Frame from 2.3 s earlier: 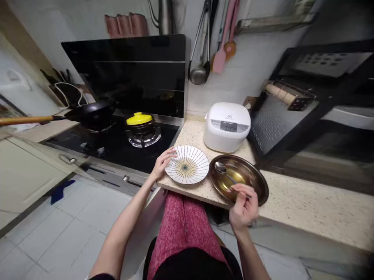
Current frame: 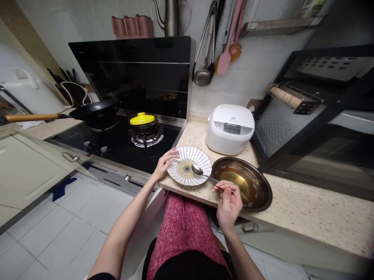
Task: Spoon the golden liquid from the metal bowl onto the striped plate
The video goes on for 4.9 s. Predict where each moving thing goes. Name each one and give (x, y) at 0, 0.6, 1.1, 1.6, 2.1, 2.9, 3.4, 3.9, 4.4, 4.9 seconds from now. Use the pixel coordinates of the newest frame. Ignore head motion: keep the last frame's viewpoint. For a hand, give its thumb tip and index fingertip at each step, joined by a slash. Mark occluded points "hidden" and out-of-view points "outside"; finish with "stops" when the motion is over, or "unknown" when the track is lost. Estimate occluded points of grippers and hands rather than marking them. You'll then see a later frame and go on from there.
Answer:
metal spoon: (208, 177) (235, 185) (230, 192) (217, 181) (202, 178) (199, 178) (218, 178) (234, 185) (230, 187) (206, 178)
right hand: (227, 188)/(221, 189) (254, 198)/(248, 198) (238, 209)/(232, 209) (231, 197)/(224, 197) (211, 185)/(205, 187) (215, 187)/(209, 189) (239, 192)/(232, 193) (245, 197)/(239, 196) (235, 199)/(228, 198) (217, 189)/(210, 191)

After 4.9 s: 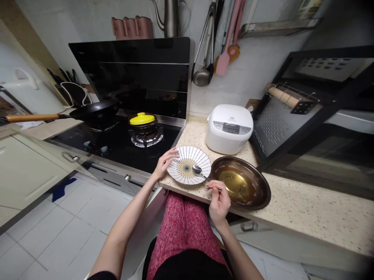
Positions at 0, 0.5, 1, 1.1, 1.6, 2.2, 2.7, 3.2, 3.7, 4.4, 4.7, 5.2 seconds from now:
metal spoon: (205, 177) (199, 178) (196, 179) (197, 179) (211, 178) (234, 184) (228, 183) (202, 177) (198, 178) (211, 177) (230, 178) (228, 181)
right hand: (216, 187)/(209, 189) (209, 183)/(203, 185) (212, 185)/(206, 188) (213, 185)/(208, 188) (231, 189)/(224, 191) (243, 196)/(237, 196) (237, 199)/(231, 197) (211, 186)/(205, 188) (209, 183)/(203, 186) (229, 188)/(224, 190) (250, 194)/(243, 194) (230, 193)/(222, 191)

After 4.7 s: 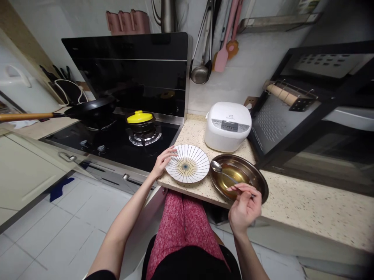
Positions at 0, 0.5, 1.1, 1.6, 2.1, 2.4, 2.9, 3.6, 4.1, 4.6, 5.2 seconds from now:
metal spoon: (228, 176) (226, 179) (211, 175) (199, 175) (193, 177) (198, 175) (222, 175) (229, 188) (219, 177) (198, 175) (193, 176)
right hand: (248, 191)/(242, 191) (228, 190)/(221, 189) (223, 188)/(216, 189) (207, 182)/(200, 183) (208, 182)/(203, 184) (215, 182)/(210, 185) (245, 188)/(240, 190) (238, 204)/(231, 204) (231, 192)/(224, 192) (207, 182)/(201, 183) (209, 182)/(203, 185)

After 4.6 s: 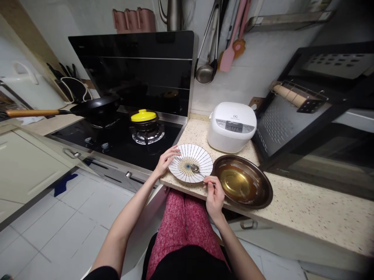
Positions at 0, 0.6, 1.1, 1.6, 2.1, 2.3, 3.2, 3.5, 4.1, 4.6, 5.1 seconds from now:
metal spoon: (202, 175) (196, 176) (212, 175) (239, 181) (232, 184) (223, 177) (199, 175) (196, 176) (210, 175) (240, 179) (233, 186)
right hand: (210, 182)/(204, 184) (212, 182)/(207, 185) (234, 186)/(228, 188) (258, 196)/(251, 196) (237, 200)/(231, 198) (236, 195)/(229, 194) (210, 181)/(204, 184) (211, 181)/(206, 185) (231, 184)/(225, 186) (262, 193)/(255, 194) (238, 205)/(230, 205)

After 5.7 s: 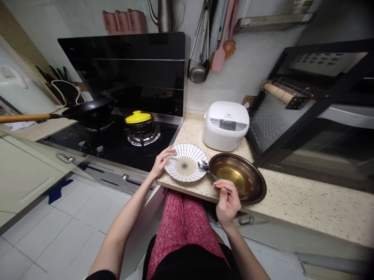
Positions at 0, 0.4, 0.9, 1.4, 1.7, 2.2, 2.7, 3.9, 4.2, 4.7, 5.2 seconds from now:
metal spoon: (212, 175) (199, 173) (192, 175) (193, 174) (206, 173) (233, 175) (228, 185) (199, 173) (195, 173) (192, 176) (202, 175)
right hand: (224, 188)/(217, 189) (206, 180)/(200, 182) (205, 179)/(201, 183) (210, 180)/(205, 184) (226, 182)/(221, 186) (254, 186)/(249, 188) (238, 198)/(231, 198) (208, 181)/(202, 183) (205, 180)/(200, 182) (208, 178)/(203, 181) (223, 181)/(218, 184)

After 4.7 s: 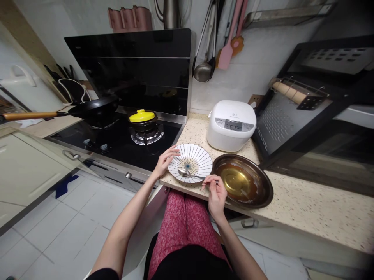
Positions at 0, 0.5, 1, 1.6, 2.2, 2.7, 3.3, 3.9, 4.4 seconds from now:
metal spoon: (195, 177) (206, 177) (236, 180) (232, 189) (229, 189) (230, 188) (219, 180) (199, 176) (198, 176)
right hand: (212, 179)/(207, 183) (228, 184)/(222, 186) (262, 192)/(256, 194) (237, 204)/(230, 204) (232, 205)/(223, 205) (231, 204)/(222, 204) (233, 197)/(227, 196) (209, 182)/(203, 184) (214, 183)/(209, 186)

